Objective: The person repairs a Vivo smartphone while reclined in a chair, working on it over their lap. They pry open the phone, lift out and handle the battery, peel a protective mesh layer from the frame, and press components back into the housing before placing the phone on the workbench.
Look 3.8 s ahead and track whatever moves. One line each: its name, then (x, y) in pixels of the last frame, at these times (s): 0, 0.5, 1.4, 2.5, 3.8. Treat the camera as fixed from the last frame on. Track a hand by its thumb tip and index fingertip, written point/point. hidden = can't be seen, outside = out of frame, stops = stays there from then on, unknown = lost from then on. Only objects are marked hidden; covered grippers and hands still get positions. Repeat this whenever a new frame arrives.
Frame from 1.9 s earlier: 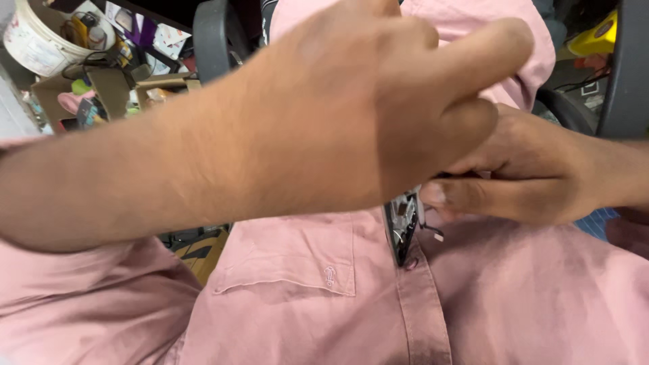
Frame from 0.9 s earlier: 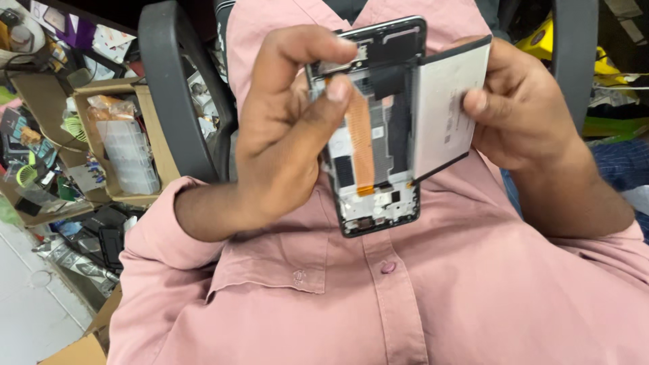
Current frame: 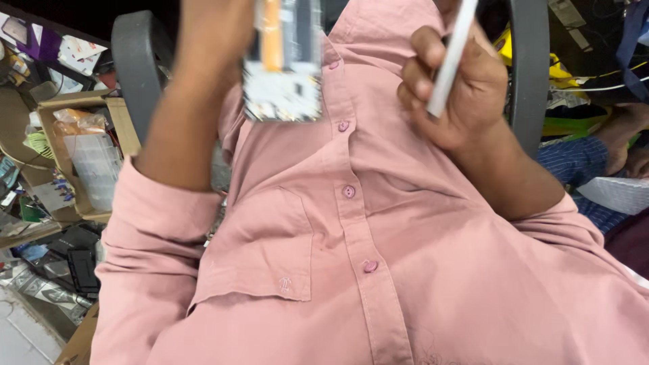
opened smartphone with orange ribbon cable: (325, 57) (276, 8) (249, 25) stops
flat grey phone battery: (453, 53) (408, 29) (403, 30) (493, 83) (509, 90)
right hand: (477, 33)/outside (419, 36)/outside (397, 28)/(413, 12) (512, 57)/(503, 70) (513, 45)/(492, 61)

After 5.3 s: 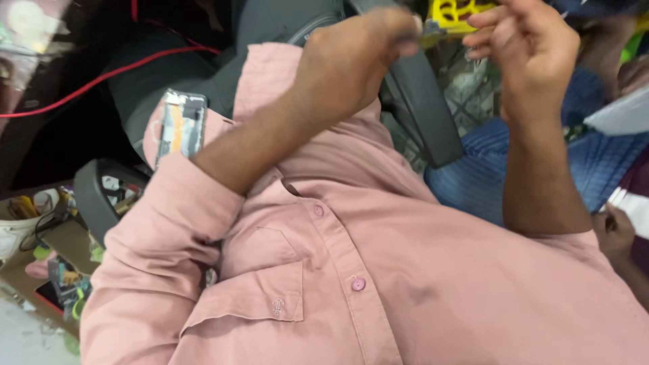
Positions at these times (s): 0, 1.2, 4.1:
opened smartphone with orange ribbon cable: (180, 132) (180, 132) (253, 70)
flat grey phone battery: (406, 32) (358, 25) hidden
left hand: (401, 50)/(406, 24) (334, 5)/(323, 1) (267, 100)/(221, 78)
right hand: (500, 26)/outside (345, 36)/outside (342, 65)/(337, 34)

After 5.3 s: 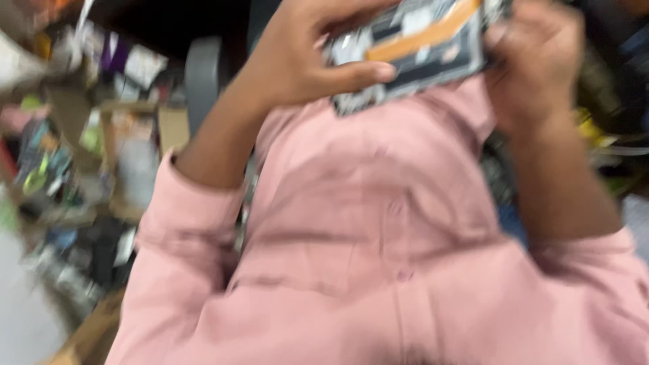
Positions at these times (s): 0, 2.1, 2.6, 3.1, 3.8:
opened smartphone with orange ribbon cable: (416, 49) (396, 99) (400, 72) (413, 54) (417, 60)
translucent mesh film: (431, 53) (388, 97) (396, 71) (433, 57) (430, 67)
right hand: (488, 24)/(476, 5) (418, 88)/(413, 87) (416, 78)/(414, 61) (410, 86)/(424, 39) (403, 72)/(407, 57)

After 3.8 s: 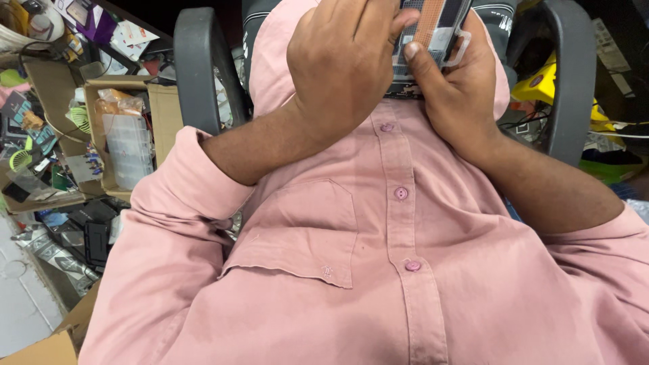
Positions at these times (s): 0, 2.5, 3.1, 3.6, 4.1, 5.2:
opened smartphone with orange ribbon cable: (428, 30) (416, 56) (387, 67) (398, 73) (403, 88) hidden
translucent mesh film: (442, 39) (424, 58) (396, 64) (399, 75) (402, 91) hidden
left hand: (407, 17)/outside (396, 24)/(364, 37) (366, 6)/(397, 32) (372, 30)/(397, 55) (389, 49)/(394, 78) unknown
right hand: (411, 44)/(417, 27) (470, 22)/(444, 33) (437, 31)/(435, 46) (433, 52)/(440, 46) (438, 70)/(458, 81) (433, 106)/(464, 86)

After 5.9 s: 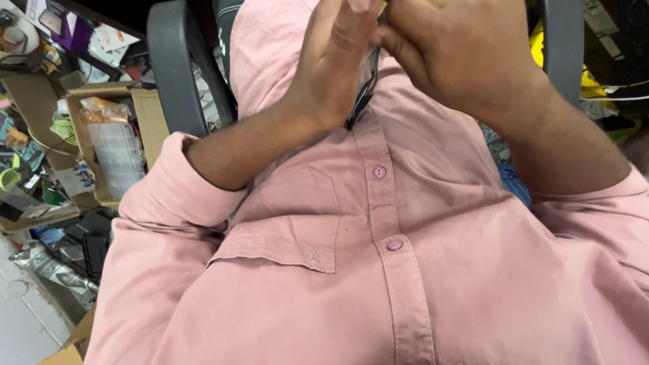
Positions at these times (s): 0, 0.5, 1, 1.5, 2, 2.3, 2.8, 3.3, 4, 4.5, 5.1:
opened smartphone with orange ribbon cable: (366, 71) (377, 50) (358, 39) (343, 44) (243, 96) (322, 160) (285, 52) (338, 31) (363, 84) (374, 78) (321, 55)
translucent mesh film: (367, 67) (372, 69) (360, 89) (363, 98) (343, 115) (385, 124) (328, 95) (364, 106) (344, 115) (339, 103) (295, 91)
left hand: (350, 7)/(368, 34) (338, 2)/outside (289, 19)/(379, 8) (280, 135)/(365, 33) (217, 263)/(105, 58) (286, 262)/(317, 93) (288, 158)/outside (346, 78)/outside (325, 66)/(352, 39) (311, 22)/(380, 45) (214, 44)/(264, 11)
right hand: (391, 38)/(411, 33) (373, 66)/(405, 71) (355, 123)/(397, 127) (350, 151)/(380, 149) (376, 124)/(422, 68) (374, 81)/(401, 69) (357, 106)/(367, 109) (364, 157)/(406, 94) (388, 68)/(383, 63) (403, 130)/(420, 127) (387, 130)/(411, 80)

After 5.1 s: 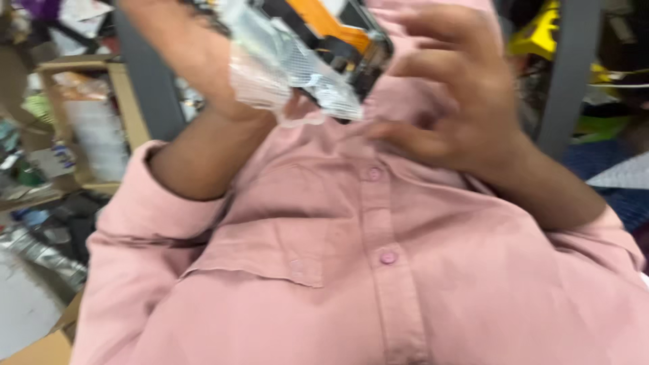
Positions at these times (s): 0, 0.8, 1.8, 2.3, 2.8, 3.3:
opened smartphone with orange ribbon cable: (314, 30) (341, 40) (337, 25) (432, 1) (432, 1) outside
translucent mesh film: (284, 71) (345, 107) (350, 74) outside outside hidden
left hand: (187, 12)/outside (266, 127)/(351, 6) (285, 17)/(312, 15) (427, 25)/outside (421, 43)/(381, 15) outside
right hand: (385, 120)/(415, 65) (379, 87)/(395, 48) (351, 119)/(370, 46) (503, 23)/outside (483, 23)/outside outside

